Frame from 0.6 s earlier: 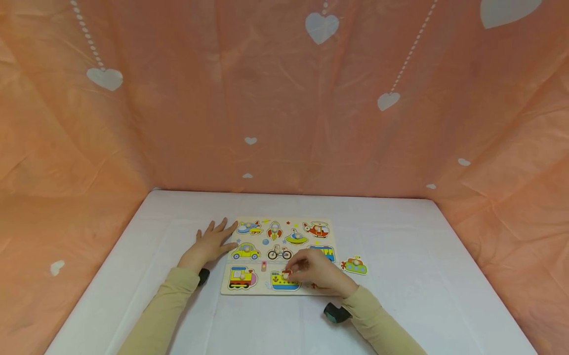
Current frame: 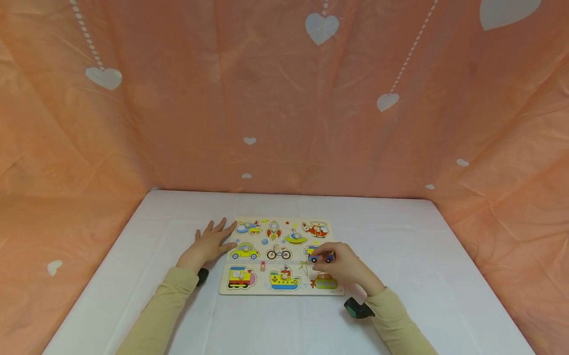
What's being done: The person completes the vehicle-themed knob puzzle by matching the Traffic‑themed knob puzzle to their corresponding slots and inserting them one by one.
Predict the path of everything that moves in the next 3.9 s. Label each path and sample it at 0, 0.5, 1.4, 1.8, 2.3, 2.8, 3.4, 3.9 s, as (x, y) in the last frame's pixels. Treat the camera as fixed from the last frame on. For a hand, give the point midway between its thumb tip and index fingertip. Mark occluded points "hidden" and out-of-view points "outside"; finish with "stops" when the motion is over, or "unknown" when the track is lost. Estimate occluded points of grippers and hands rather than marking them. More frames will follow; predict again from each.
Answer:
right hand: (308, 264) (330, 259) (352, 260) (352, 264) stops

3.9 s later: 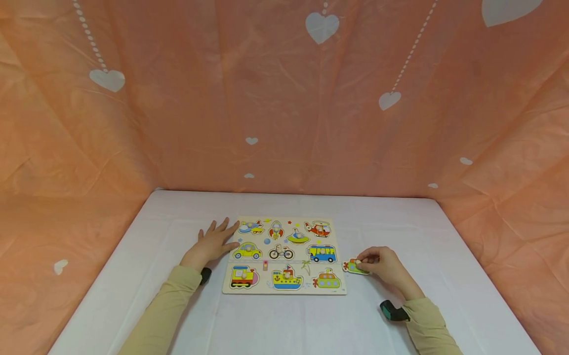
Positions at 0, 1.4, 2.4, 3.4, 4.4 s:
green and yellow submarine puzzle piece: (357, 267) (332, 280) (328, 281) stops
right hand: (354, 264) (328, 276) (323, 279) (326, 277) (358, 239)

